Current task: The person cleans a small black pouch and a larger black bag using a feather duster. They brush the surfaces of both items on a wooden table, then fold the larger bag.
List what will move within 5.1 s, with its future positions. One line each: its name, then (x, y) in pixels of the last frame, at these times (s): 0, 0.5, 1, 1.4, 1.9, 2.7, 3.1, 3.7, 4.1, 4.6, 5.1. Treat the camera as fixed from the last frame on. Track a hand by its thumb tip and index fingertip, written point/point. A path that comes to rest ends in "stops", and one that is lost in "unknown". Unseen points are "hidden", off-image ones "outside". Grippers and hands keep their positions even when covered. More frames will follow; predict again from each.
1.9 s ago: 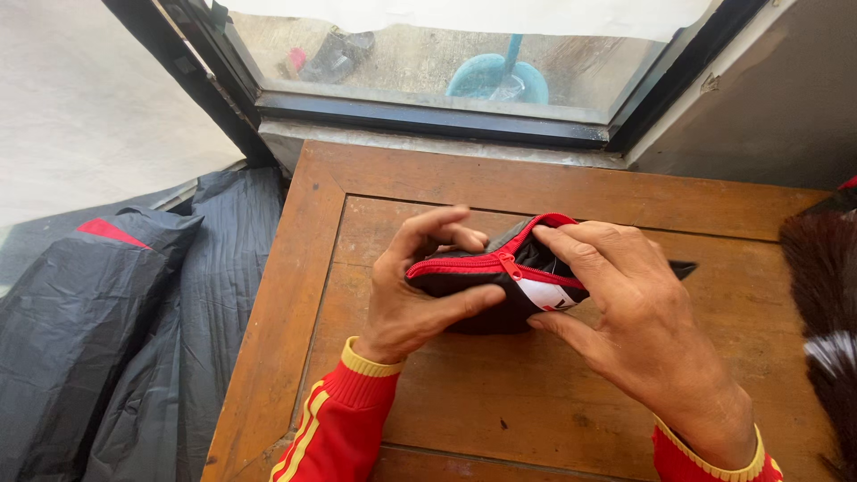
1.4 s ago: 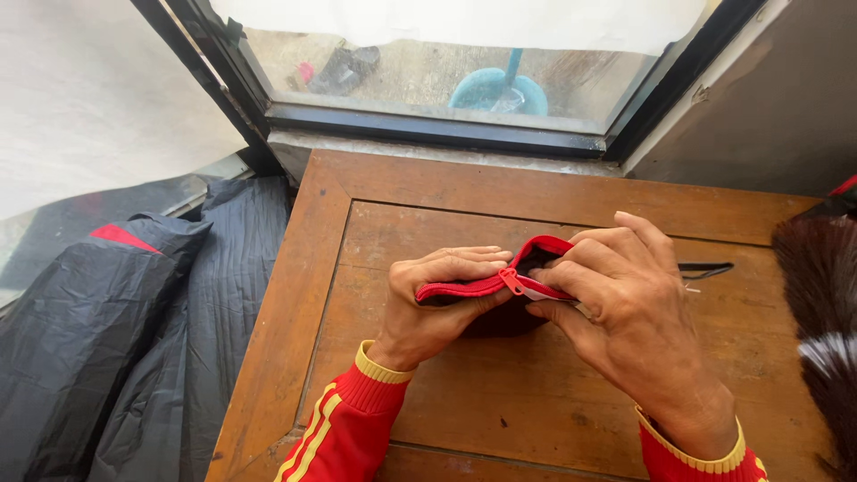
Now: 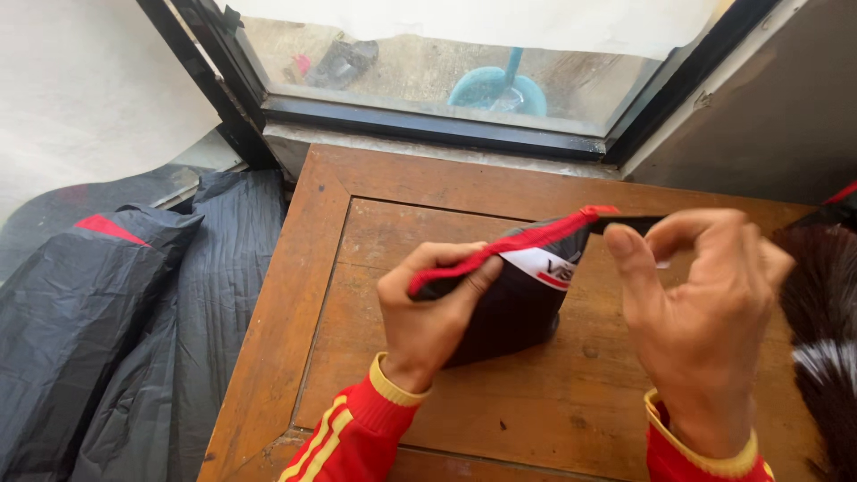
small black pouch with red zipper: (509, 288) (509, 316) (515, 319) (519, 309) (529, 293) (512, 322) (523, 325) (525, 308) (525, 312) (509, 285) (514, 287)
left hand: (495, 262)/(481, 252) (494, 251)/(463, 226) (494, 262)/(459, 230) (510, 285)/(494, 261) (460, 285)/(487, 247) (516, 295)/(498, 268) (528, 290)/(505, 267) (508, 304)/(476, 273) (520, 295)/(483, 270) (515, 310)/(467, 240) (513, 312)/(465, 251)
right hand: (611, 233)/(660, 247) (543, 253)/(546, 267) (532, 278)/(540, 275) (544, 280)/(548, 273) (571, 286)/(554, 247) (535, 300)/(532, 266) (535, 277)/(546, 274) (528, 312)/(535, 266) (549, 274)/(540, 268) (532, 325)/(535, 252) (541, 290)/(536, 278)

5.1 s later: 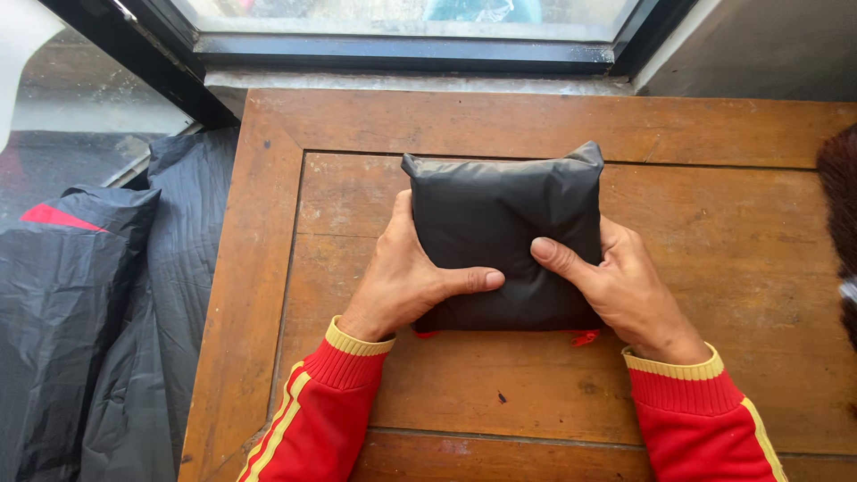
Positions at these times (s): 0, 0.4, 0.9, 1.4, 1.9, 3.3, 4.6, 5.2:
small black pouch with red zipper: (505, 241) (510, 231) (512, 224) (506, 202) (544, 237) (579, 238) (496, 243) (481, 228)
brown feather duster with blue handle: (845, 272) (845, 272) (845, 272) (845, 272) (845, 272) (845, 272) (533, 216) (578, 212)
left hand: (500, 278)/(441, 206) (447, 259)/(443, 206) (500, 250)/(512, 206) (519, 270)/(514, 205) (645, 376)/(652, 305) outside (446, 211)/(398, 227) (422, 179)/(399, 147)
right hand: (535, 245)/(529, 229) (568, 231)/(562, 192) (541, 261)/(549, 189) (488, 285)/(518, 202) (604, 405)/(631, 296) outside (609, 200)/(634, 234) (672, 212)/(674, 243)

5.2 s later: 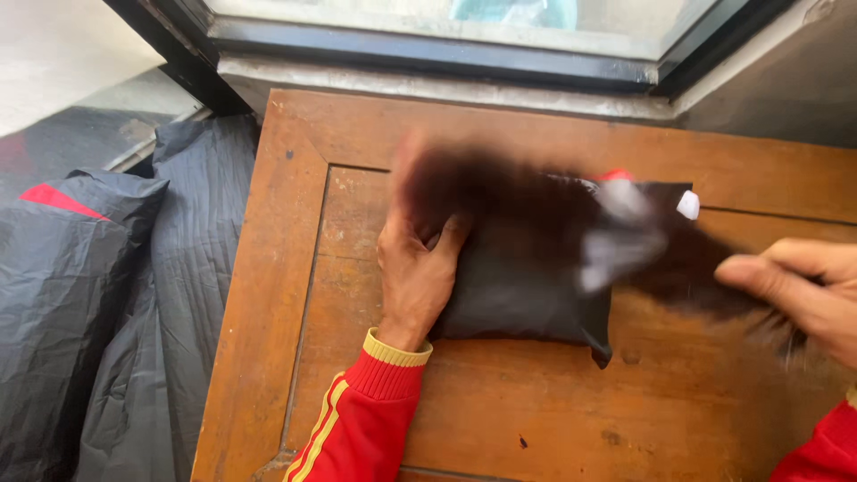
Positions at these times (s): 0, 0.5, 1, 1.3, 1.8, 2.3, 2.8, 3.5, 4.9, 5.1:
small black pouch with red zipper: (522, 268) (529, 260) (528, 263) (527, 258) (537, 266) (516, 245) (530, 181) (529, 219) (535, 229) (549, 200)
brown feather duster with blue handle: (609, 238) (623, 199) (612, 210) (669, 188) (643, 236) (640, 180) (588, 292) (648, 152) (615, 173) (542, 291)
left hand: (465, 212)/(440, 172) (459, 207)/(440, 180) (455, 206)/(441, 180) (451, 206)/(440, 181) (456, 205)/(438, 174) (542, 328)/(543, 222) (544, 294)/(482, 215) (522, 300)/(459, 222) (532, 293)/(533, 248) (526, 294)/(529, 242)
right hand: (727, 265)/(724, 296) (730, 227)/(740, 268) (723, 248)/(732, 293) (757, 231)/(766, 271) (760, 269)/(812, 325) (771, 226)/(787, 271) (728, 305)/(757, 341) (761, 240)/(790, 296) (717, 254)/(752, 291) (662, 314)/(715, 338)

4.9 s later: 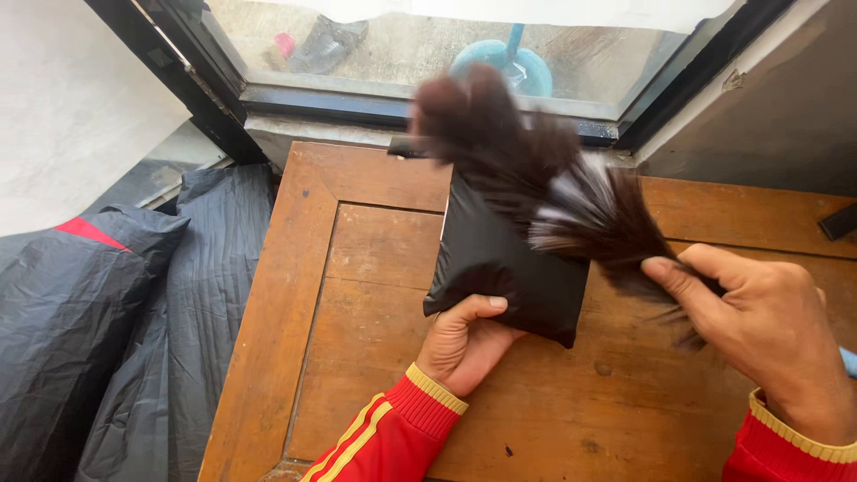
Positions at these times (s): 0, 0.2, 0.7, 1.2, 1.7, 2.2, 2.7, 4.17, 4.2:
small black pouch with red zipper: (509, 252) (519, 227) (510, 242) (505, 250) (492, 261) (506, 243) (510, 227) (636, 298) (638, 297)
brown feather duster with blue handle: (569, 204) (515, 302) (597, 194) (564, 216) (542, 221) (560, 171) (595, 189) (473, 203) (473, 203)
left hand: (506, 304)/(506, 267) (501, 304)/(504, 262) (488, 301)/(500, 256) (492, 301)/(504, 259) (439, 261)/(474, 252) (500, 302)/(496, 256) (501, 309)/(488, 272) (582, 374)/(625, 356) (587, 380)/(632, 358)
right hand: (653, 266)/(685, 298) (614, 319)/(660, 339) (679, 255)/(704, 291) (640, 281)/(652, 305) (621, 295)/(626, 322) (635, 256)/(650, 269) (680, 262)/(700, 272) (633, 369)/(630, 303) (628, 361)/(636, 300)

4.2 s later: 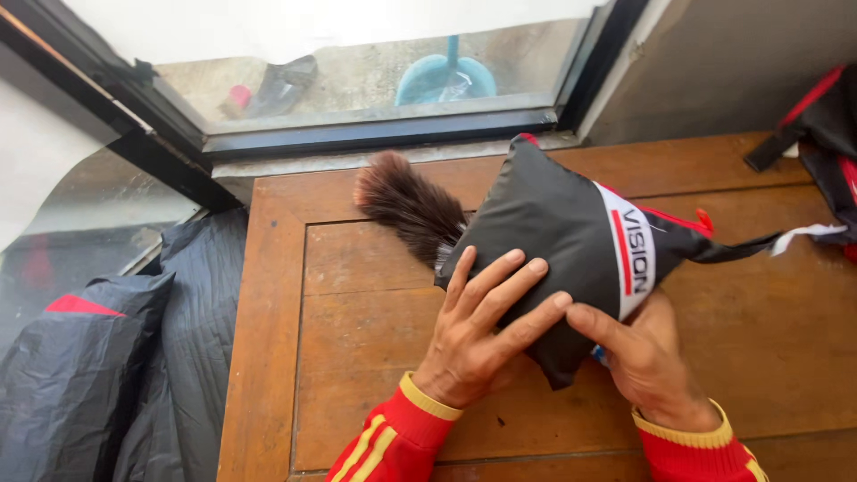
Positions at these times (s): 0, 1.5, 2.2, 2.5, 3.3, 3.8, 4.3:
small black pouch with red zipper: (565, 249) (530, 292) (505, 283) (619, 297) outside outside outside
left hand: (529, 328)/(564, 301) (494, 263)/(487, 284) (460, 267)/(466, 264) unknown
right hand: (570, 308)/(573, 255) (544, 315)/(559, 264) (573, 325)/(580, 260) (746, 360)/(666, 284) outside outside outside

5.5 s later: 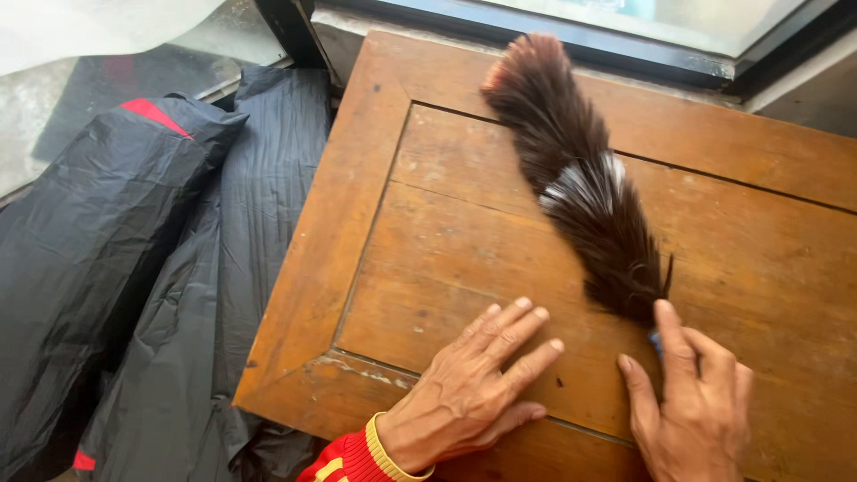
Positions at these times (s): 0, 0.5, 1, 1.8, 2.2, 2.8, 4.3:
brown feather duster with blue handle: (583, 190) (462, 217) (354, 321) (434, 250) (681, 275) outside hidden
left hand: (545, 410)/(558, 347) (507, 327)/(497, 239) (498, 298)/(505, 229) (530, 338)/(541, 273) (546, 349)/(570, 293) (568, 369)/(594, 309) (501, 399)/(514, 357)
right hand: (626, 356)/(662, 310) (554, 367)/(539, 311) (520, 342)/(488, 312) (555, 415)/(551, 362) (669, 426)/(682, 383) outside (518, 325)/(533, 295)

